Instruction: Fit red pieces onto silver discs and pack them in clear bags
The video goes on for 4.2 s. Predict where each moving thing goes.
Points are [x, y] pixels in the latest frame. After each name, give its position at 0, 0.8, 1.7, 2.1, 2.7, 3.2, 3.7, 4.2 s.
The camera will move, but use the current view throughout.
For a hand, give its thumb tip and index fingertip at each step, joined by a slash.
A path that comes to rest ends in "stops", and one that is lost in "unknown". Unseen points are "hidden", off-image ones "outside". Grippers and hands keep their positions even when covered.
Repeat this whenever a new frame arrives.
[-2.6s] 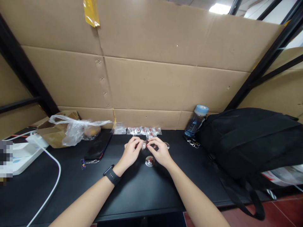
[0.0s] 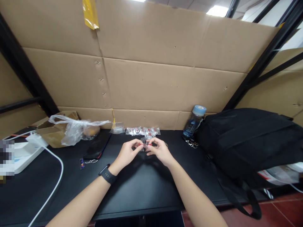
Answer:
silver disc with red piece: [146, 147] [146, 147] [161, 154] [159, 155] [154, 151] hidden hidden hidden
silver disc: [144, 147] [144, 147] [160, 155] [158, 156] [154, 152] hidden hidden hidden
left hand: [143, 146]/[144, 146] [144, 147]/[144, 146] [151, 167]/[158, 159] [151, 168]/[158, 162] [151, 168]/[158, 163] [147, 157]/[151, 154] [145, 148]/[146, 149] [147, 152]/[148, 151]
right hand: [148, 147]/[149, 146] [146, 149]/[144, 140] [159, 162]/[160, 156] [158, 160]/[159, 155] [156, 151]/[156, 146] [158, 147]/[153, 147] [156, 148]/[156, 150] [157, 149]/[154, 150]

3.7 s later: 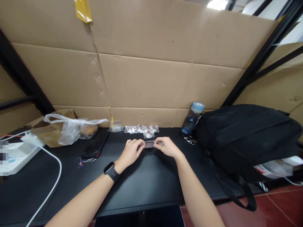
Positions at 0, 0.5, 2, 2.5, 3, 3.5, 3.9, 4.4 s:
silver disc: hidden hidden hidden [162, 143] [162, 142] [144, 139] [141, 141] [142, 143]
small clear bag: [149, 144] [149, 149] [144, 139] [135, 132] stops
left hand: [144, 146]/[144, 147] [145, 149]/[146, 149] [139, 139]/[139, 137] [131, 131]/[129, 127] [139, 145]/[138, 147] [140, 141]/[141, 140] [139, 142]/[140, 142] [140, 141]/[142, 139]
right hand: [155, 145]/[155, 147] [155, 146]/[152, 148] [151, 142]/[151, 139] [162, 148]/[160, 139] [162, 145]/[161, 139] [144, 146]/[145, 138] [142, 147]/[144, 142] [144, 143]/[144, 145]

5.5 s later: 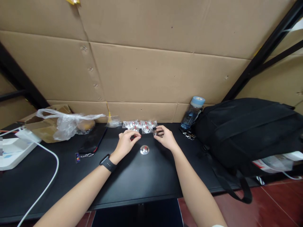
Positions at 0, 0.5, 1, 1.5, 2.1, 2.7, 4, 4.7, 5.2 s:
silver disc: [144, 149] [144, 149] [144, 149] [144, 149] [144, 149] [144, 149] [135, 132] [158, 135] [160, 153]
silver disc: [155, 132] [141, 135] [140, 136] [141, 140] [147, 142] [148, 140] [146, 133] [157, 137] [159, 154]
small red piece: [140, 135] [138, 136] [139, 136] [141, 140] [149, 141] [149, 139] [148, 135] hidden hidden
small clear bag: [114, 123] [114, 123] [114, 123] [114, 123] [114, 123] [122, 135] hidden [145, 145] [150, 149]
small clear bag: hidden hidden hidden hidden hidden [121, 136] hidden [140, 143] [141, 146]
left hand: [140, 137]/[140, 137] [138, 137]/[137, 135] [137, 137]/[138, 137] [139, 140]/[141, 141] [116, 127]/[116, 129] [140, 145]/[145, 141] [136, 136]/[136, 132] [149, 156]/[150, 156] [150, 163]/[156, 158]
right hand: [154, 137]/[155, 129] [141, 142]/[143, 134] [139, 142]/[142, 138] [142, 138]/[142, 141] [151, 137]/[150, 139] [149, 142]/[148, 141] [145, 138]/[145, 131] [156, 142]/[158, 134] [159, 158]/[159, 153]

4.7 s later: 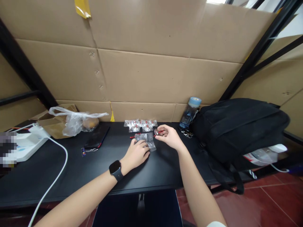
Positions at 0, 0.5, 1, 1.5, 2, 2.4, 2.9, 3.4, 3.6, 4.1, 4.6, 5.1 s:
silver disc: [158, 132] [159, 149] [159, 150] [153, 147] hidden hidden hidden hidden hidden hidden hidden hidden
silver disc: [157, 133] [158, 150] [158, 151] [152, 147] hidden hidden hidden hidden hidden hidden hidden hidden
small clear bag: [146, 141] [150, 144] [149, 143] [148, 143] [150, 144] [148, 143] [150, 141] [149, 143] [147, 140] [150, 124] stops
small clear bag: [141, 139] [142, 142] [141, 141] [140, 139] [140, 139] [140, 139] [140, 139] [142, 141] [143, 142] [144, 144] [147, 145] [147, 145]
left hand: [150, 151]/[150, 151] [150, 158]/[155, 153] [150, 159]/[156, 154] [149, 159]/[156, 155] [145, 149]/[151, 145] [142, 146]/[147, 142] [145, 143]/[145, 146] [146, 146]/[148, 144] [145, 143]/[148, 144] [140, 152]/[143, 150] [132, 139]/[132, 139] [135, 138]/[135, 138]
right hand: [156, 138]/[157, 131] [159, 153]/[159, 149] [158, 154]/[158, 150] [156, 149]/[154, 147] [157, 143]/[151, 140] [154, 142]/[153, 143] [156, 140]/[156, 136] [153, 144]/[151, 143] [153, 140]/[151, 141] [152, 123]/[152, 124] [161, 141]/[159, 133] [161, 139]/[159, 131]

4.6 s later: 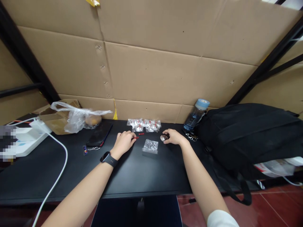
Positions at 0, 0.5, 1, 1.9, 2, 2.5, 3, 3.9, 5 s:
silver disc: [164, 137] [163, 136] [148, 133] [147, 134] [148, 135] [165, 140] [170, 155] stops
silver disc: hidden hidden hidden hidden hidden hidden [164, 138] [161, 138] [149, 132]
small red piece: [136, 138] [137, 137] [145, 134] [147, 135] [147, 136] [166, 140] [172, 155] [172, 155] hidden
small red piece: [141, 134] [141, 134] [141, 134] [141, 134] [141, 134] [141, 134] [144, 133] [146, 133] [147, 130]
left hand: [135, 139]/[135, 139] [139, 139]/[138, 139] [146, 135]/[147, 135] [145, 136]/[146, 137] [146, 137]/[147, 138] [140, 137]/[142, 133] [142, 133]/[142, 135] [146, 132]/[146, 134] [148, 132]/[148, 133]
right hand: [165, 143]/[163, 134] [165, 141]/[163, 133] [150, 139]/[151, 130] [149, 136]/[147, 135] [148, 136]/[148, 136] [169, 138]/[169, 140] [164, 141]/[163, 136] [163, 143]/[161, 136] [150, 138]/[150, 130]

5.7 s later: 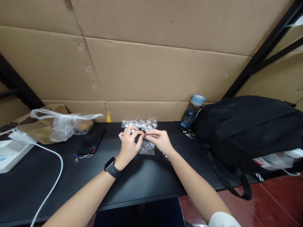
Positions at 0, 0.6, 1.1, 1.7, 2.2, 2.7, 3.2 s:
silver disc: [166, 157] [166, 157] [168, 157] [167, 153] [148, 136] [147, 137] [155, 139]
silver disc: [145, 134] [147, 137] [145, 138] [144, 136] [146, 136] [145, 136] [153, 139]
small red piece: hidden hidden [170, 156] [160, 145] [150, 135] [149, 138] [157, 139]
left hand: [143, 134]/[143, 135] [147, 140]/[148, 137] [143, 137]/[143, 138] [142, 136]/[142, 138] [144, 136]/[144, 136] [144, 136]/[144, 136] [140, 150]/[148, 153]
right hand: [146, 138]/[146, 134] [149, 138]/[148, 138] [169, 157]/[169, 153] [169, 152]/[166, 151] [149, 136]/[147, 130] [147, 145]/[146, 132] [153, 147]/[152, 138]

